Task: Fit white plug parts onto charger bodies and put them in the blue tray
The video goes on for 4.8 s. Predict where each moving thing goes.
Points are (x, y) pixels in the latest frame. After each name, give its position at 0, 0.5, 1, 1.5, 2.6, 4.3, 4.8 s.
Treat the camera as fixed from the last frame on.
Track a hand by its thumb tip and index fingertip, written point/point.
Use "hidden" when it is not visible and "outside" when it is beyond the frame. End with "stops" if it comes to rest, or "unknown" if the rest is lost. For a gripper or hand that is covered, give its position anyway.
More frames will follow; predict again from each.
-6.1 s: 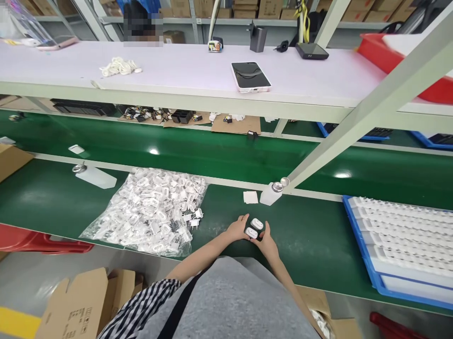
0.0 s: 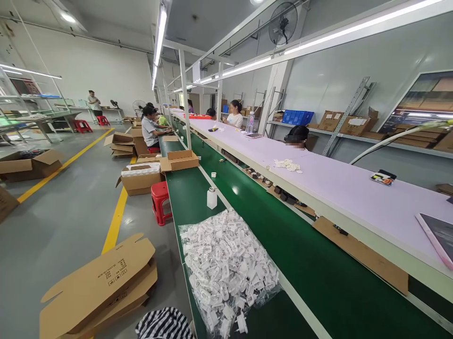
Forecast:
white charger body: (213, 174) (213, 174) (213, 174) (213, 174) (213, 174) (213, 174) (240, 200)

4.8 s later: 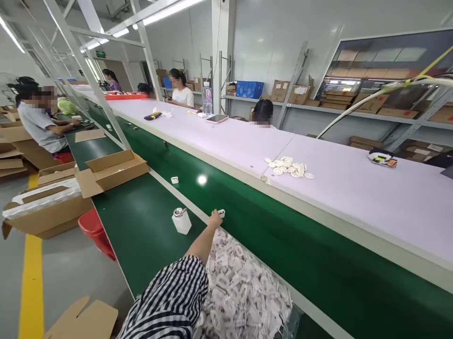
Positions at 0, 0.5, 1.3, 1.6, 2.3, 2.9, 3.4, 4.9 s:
white charger body: (221, 214) (283, 283) outside outside outside hidden hidden hidden
left hand: (219, 220)/(216, 212) (271, 284)/(276, 276) outside outside outside outside outside unknown

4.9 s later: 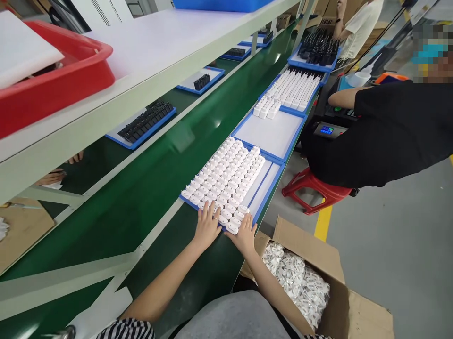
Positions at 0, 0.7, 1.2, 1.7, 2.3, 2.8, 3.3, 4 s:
left hand: (218, 225)/(221, 208) (190, 302)/(193, 288) outside outside outside outside outside outside

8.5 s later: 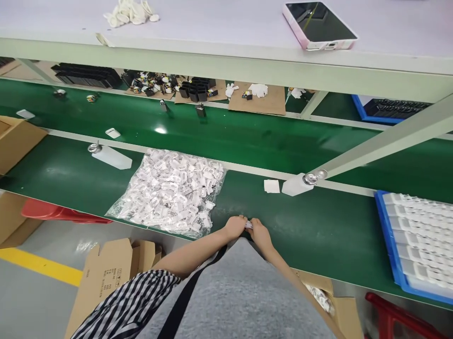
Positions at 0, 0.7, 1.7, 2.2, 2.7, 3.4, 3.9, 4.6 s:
white charger body: (248, 224) (246, 223) (256, 228) (258, 230) (259, 228) (245, 221) stops
white plug part: hidden hidden (275, 225) (279, 231) (277, 226) (249, 221) (245, 220) hidden
left hand: (243, 225)/(245, 223) (244, 225)/(245, 220) (272, 234)/(266, 226) (279, 243)/(272, 217) (278, 238)/(274, 218) (247, 225)/(248, 215) (242, 225)/(243, 216) (242, 223)/(243, 214)
right hand: (249, 227)/(249, 225) (248, 228)/(249, 220) (280, 221)/(275, 221) (278, 231)/(276, 225) (276, 230)/(277, 224) (249, 221)/(246, 217) (246, 222)/(243, 219) (246, 221)/(242, 216)

